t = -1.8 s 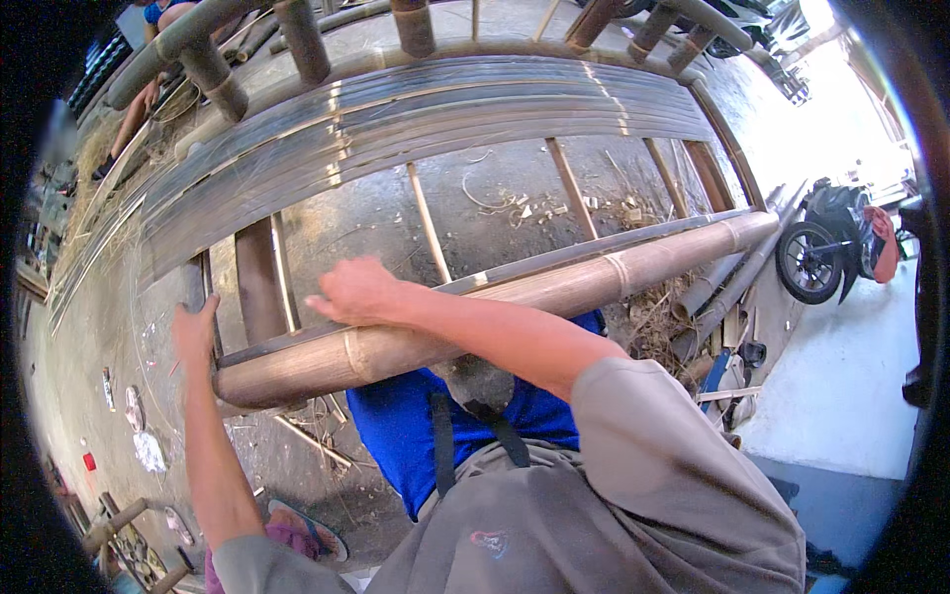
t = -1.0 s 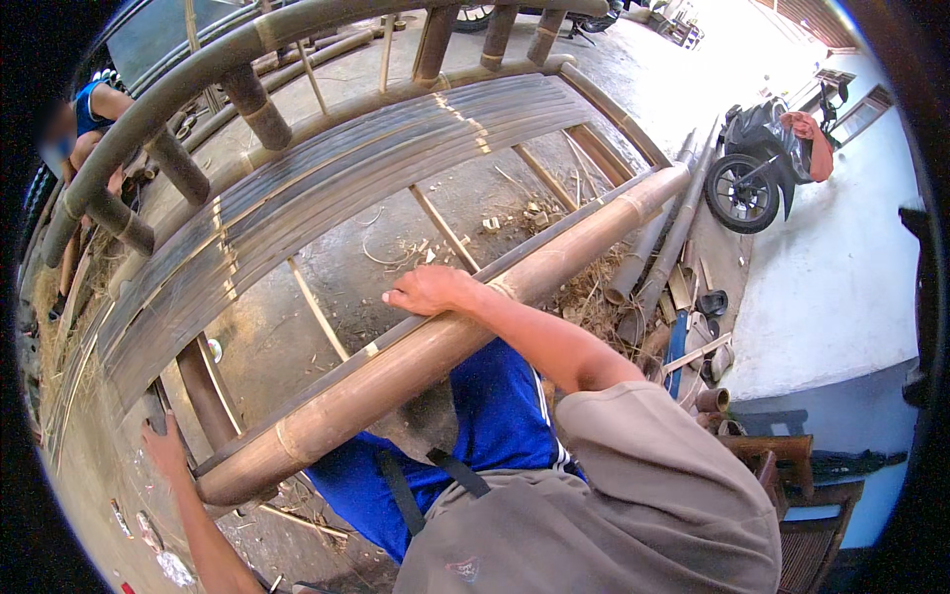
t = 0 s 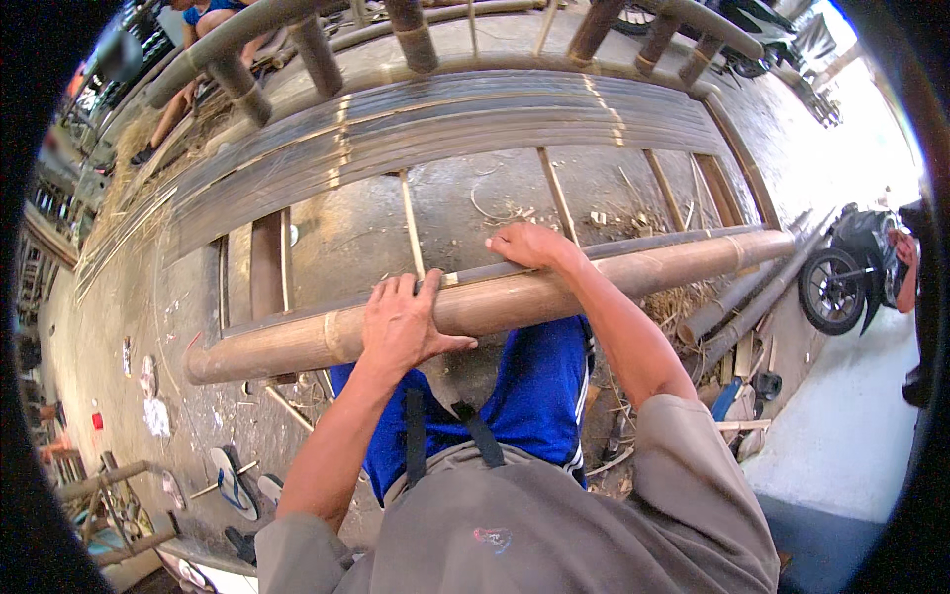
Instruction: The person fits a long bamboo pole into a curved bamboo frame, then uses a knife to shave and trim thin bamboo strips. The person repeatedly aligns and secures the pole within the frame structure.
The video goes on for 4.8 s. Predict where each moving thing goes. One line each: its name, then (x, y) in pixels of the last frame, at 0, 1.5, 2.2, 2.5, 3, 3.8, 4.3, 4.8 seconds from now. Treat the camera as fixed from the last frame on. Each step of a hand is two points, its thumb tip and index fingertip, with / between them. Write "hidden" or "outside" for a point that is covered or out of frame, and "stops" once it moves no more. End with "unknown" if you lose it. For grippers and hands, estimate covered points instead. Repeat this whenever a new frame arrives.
long thick bamboo pole: (490, 304) (448, 302) (513, 291) (518, 294) (517, 296) (565, 328) (561, 346) (567, 358)
left hand: (466, 346)/(435, 273) (313, 310)/(303, 305) (403, 309)/(370, 267) (471, 342)/(439, 265) (476, 339)/(446, 260) (455, 366)/(437, 286) (444, 378)/(434, 295) (440, 384)/(432, 305)
right hand: (493, 241)/(501, 245) (493, 216)/(502, 206) (553, 228)/(570, 231) (551, 233)/(565, 237) (550, 228)/(567, 229) (618, 254)/(633, 257) (616, 264)/(628, 263) (610, 273)/(619, 265)

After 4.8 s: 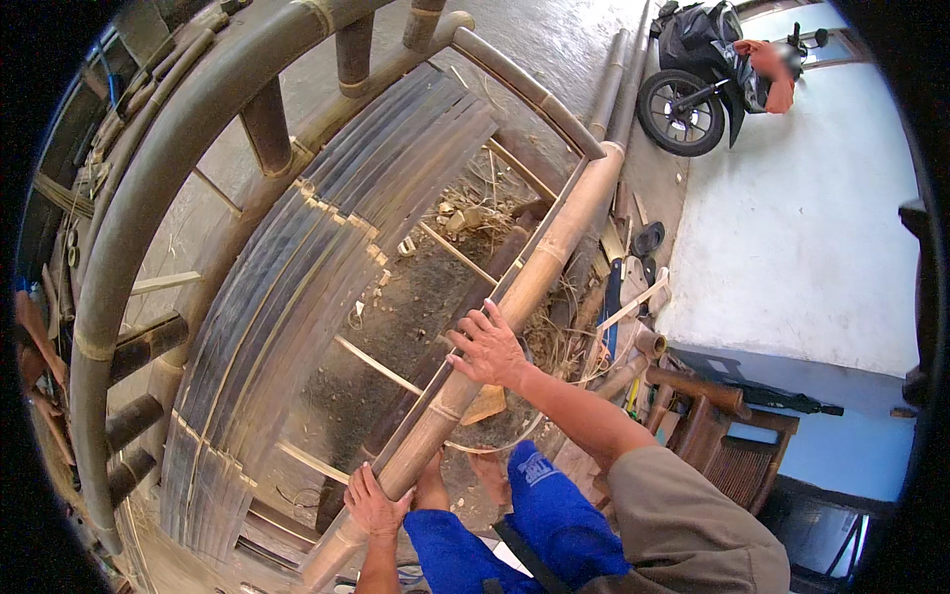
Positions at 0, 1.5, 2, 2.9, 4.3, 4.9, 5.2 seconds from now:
long thick bamboo pole: (463, 386) (520, 316) (554, 259) (554, 259) (469, 394) (393, 481) (391, 486)
left hand: (411, 492)/(364, 464) (444, 402)/(391, 373) (526, 88)/(484, 99) (516, 81)/(506, 101) (548, 265)/(524, 246) (367, 527)/(336, 527) (369, 524)/(339, 521)
right hand: (452, 358)/(454, 335) (548, 125)/(563, 108) (543, 141)/(553, 130) (545, 142)/(549, 135) (562, 155)/(570, 141) (395, 443)/(379, 400) (409, 428)/(391, 387)

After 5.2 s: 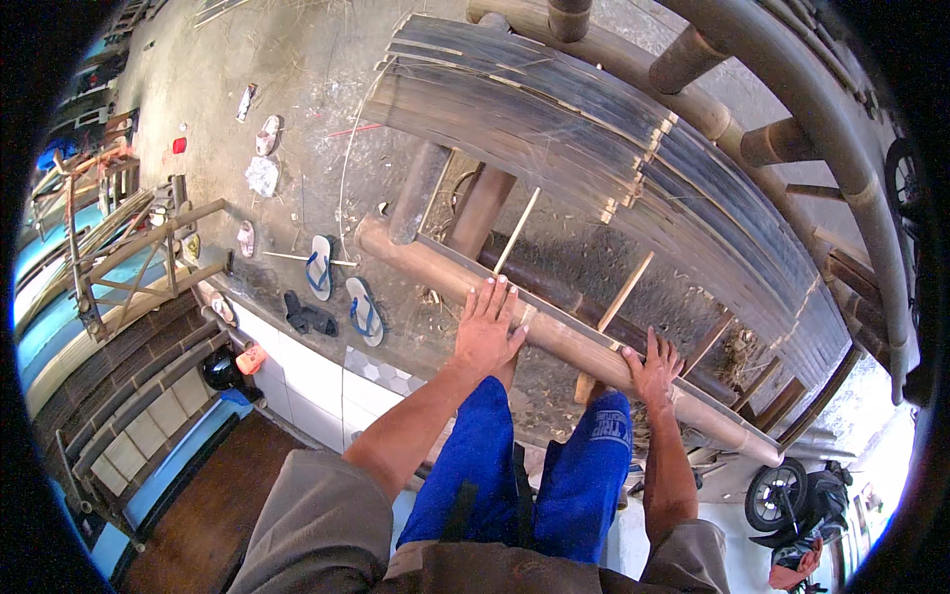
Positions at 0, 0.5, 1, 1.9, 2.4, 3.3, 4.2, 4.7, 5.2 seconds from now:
long thick bamboo pole: (564, 342) (572, 340) (510, 311) (510, 311) (510, 311) (510, 311) (510, 311) (536, 334) (559, 340)
short dark bamboo pole: (422, 186) (422, 186) (432, 163) (442, 172) (442, 178) (440, 172) (435, 168) (431, 165) (422, 179)
left hand: (523, 328)/(512, 288) (505, 295)/(503, 271) (454, 172)/(416, 161) (461, 179)/(424, 173) (458, 181)/(424, 175) (457, 173)/(424, 170) (455, 171)/(426, 166) (443, 164)/(420, 162) (516, 308)/(515, 268)
right hand: (624, 352)/(652, 328) (641, 345)/(656, 329) (484, 173)/(476, 183) (472, 179)/(454, 172) (469, 189)/(451, 182) (483, 170)/(452, 167) (467, 194)/(473, 217) (551, 313)/(564, 315) (541, 294)/(559, 289)

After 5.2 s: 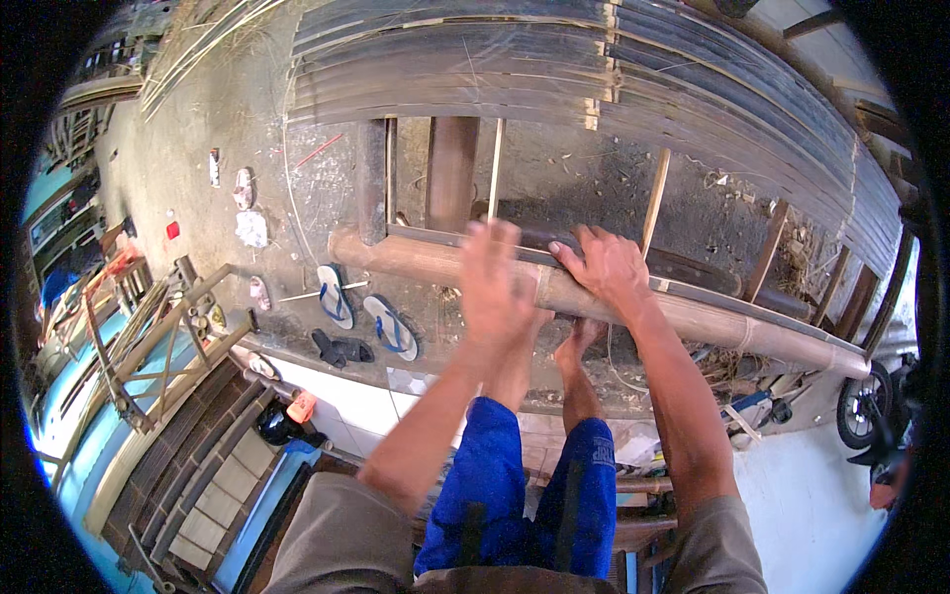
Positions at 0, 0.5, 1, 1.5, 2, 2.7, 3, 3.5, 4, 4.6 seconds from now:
long thick bamboo pole: (594, 297) (624, 305) (626, 303) (608, 298) (577, 289) (547, 276) stops
short dark bamboo pole: (373, 166) (373, 166) (373, 166) (373, 166) (373, 166) (373, 176) (377, 180) stops
left hand: (531, 274)/(510, 227) (590, 310)/(572, 257) (590, 311)/(574, 259) (576, 309)/(576, 260) (595, 314)/(592, 265) (360, 150)/(382, 158) (376, 131)/(401, 145) (365, 134)/(379, 154) (385, 180)/(395, 186) (387, 178)/(393, 183)
right hand: (557, 249)/(578, 238) (716, 264)/(722, 257) (713, 260)/(714, 259) (688, 223)/(699, 225) (483, 169)/(502, 162) (361, 127)/(388, 127) (368, 135)/(394, 141) (358, 142)/(385, 139) (353, 141)/(374, 140) (375, 141)/(399, 143)

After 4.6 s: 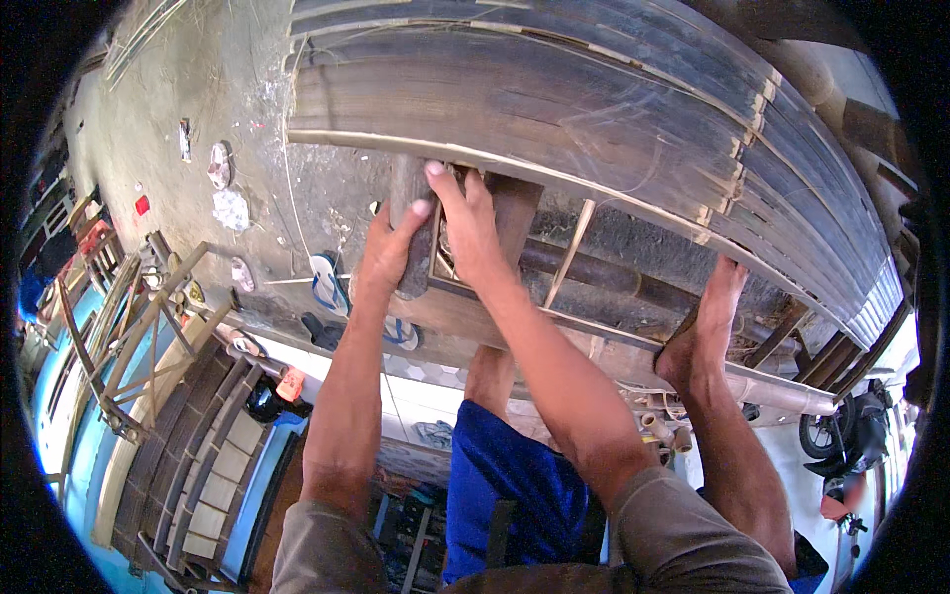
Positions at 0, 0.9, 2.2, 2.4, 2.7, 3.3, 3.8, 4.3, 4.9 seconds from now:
long thick bamboo pole: (601, 353) (601, 353) (583, 351) (619, 357) (652, 375) (677, 382) (728, 379) (782, 416) (793, 408)
short dark bamboo pole: (414, 215) (419, 235) (426, 196) (416, 185) (412, 180) (391, 166) (391, 166) hidden hidden
left hand: (419, 205)/(416, 197) (398, 182)/(428, 192) (445, 211)/(393, 207) (438, 206)/(385, 202) (431, 203)/(385, 197) (413, 203)/(368, 176) (724, 393)/(765, 355) (712, 372)/(749, 337) (701, 369)/(744, 336)
right hand: (415, 173)/(435, 160) (388, 166)/(407, 160) (594, 266)/(604, 275) (588, 264)/(595, 274) (580, 258)/(587, 268) (570, 255)/(575, 263) (576, 332)/(595, 310) (799, 388)/(806, 383) (805, 377)/(810, 373)

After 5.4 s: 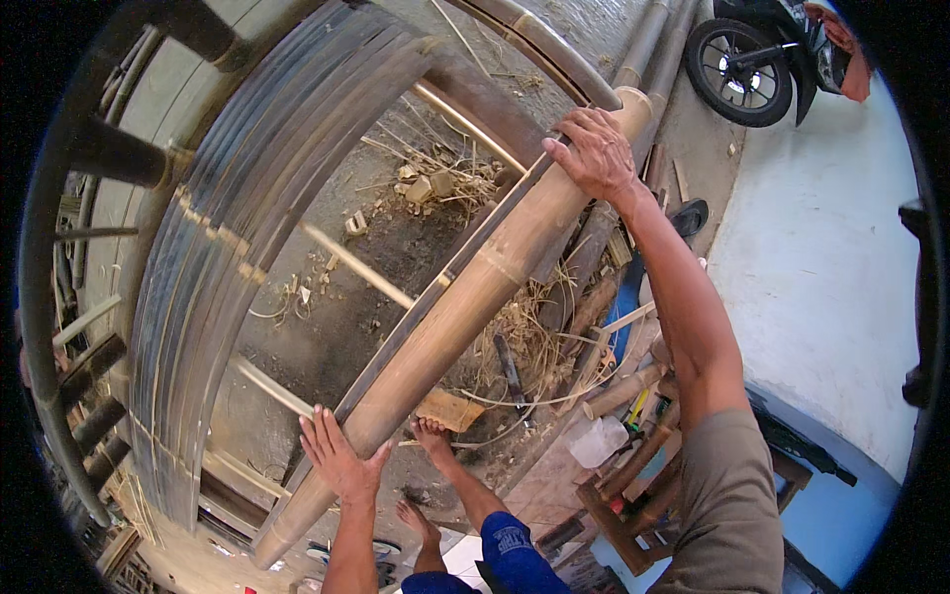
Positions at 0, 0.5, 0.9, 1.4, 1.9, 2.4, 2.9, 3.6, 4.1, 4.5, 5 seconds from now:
long thick bamboo pole: (453, 319) (462, 307) (431, 340) (422, 357) (410, 371) (390, 394) (403, 375) (408, 363) (369, 379) (328, 425) (325, 454)
left hand: (390, 442)/(325, 411) (388, 447)/(320, 412) (391, 433)/(327, 402) (389, 430)/(331, 400) (393, 429)/(328, 400) (398, 424)/(324, 400) (391, 425)/(331, 401) (386, 415)/(322, 401) (356, 398)/(313, 384) (387, 399)/(326, 373) (373, 453)/(308, 441)
right hand: (546, 147)/(562, 127) (556, 138)/(561, 129) (509, 171)/(523, 137) (401, 292)/(412, 246) (413, 284)/(420, 236) (463, 258)/(480, 209) (385, 378)/(370, 357) (380, 372)/(372, 354) (365, 335)/(365, 305) (377, 327)/(378, 289) (387, 333)/(395, 309)

